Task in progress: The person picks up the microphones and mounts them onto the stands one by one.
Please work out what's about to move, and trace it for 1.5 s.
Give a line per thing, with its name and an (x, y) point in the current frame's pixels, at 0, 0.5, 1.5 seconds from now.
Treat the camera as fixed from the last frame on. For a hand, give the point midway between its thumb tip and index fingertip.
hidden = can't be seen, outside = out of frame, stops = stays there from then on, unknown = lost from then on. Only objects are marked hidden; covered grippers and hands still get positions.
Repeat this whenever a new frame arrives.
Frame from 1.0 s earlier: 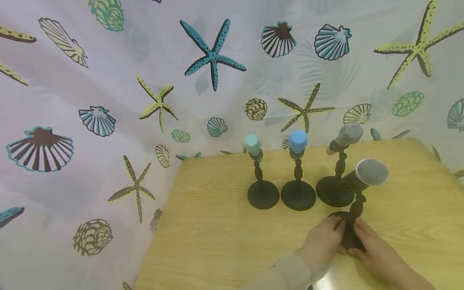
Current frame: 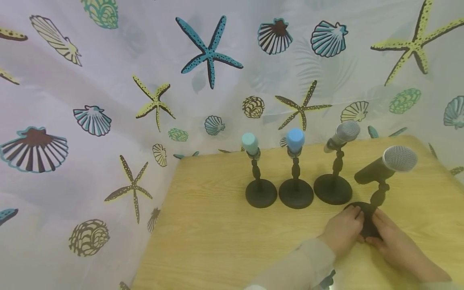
black microphone with silver mesh head on a black stand: (379, 194) (385, 187) (388, 167)
left hand: (357, 224) (361, 216) (366, 199)
right hand: (362, 222) (369, 214) (375, 199)

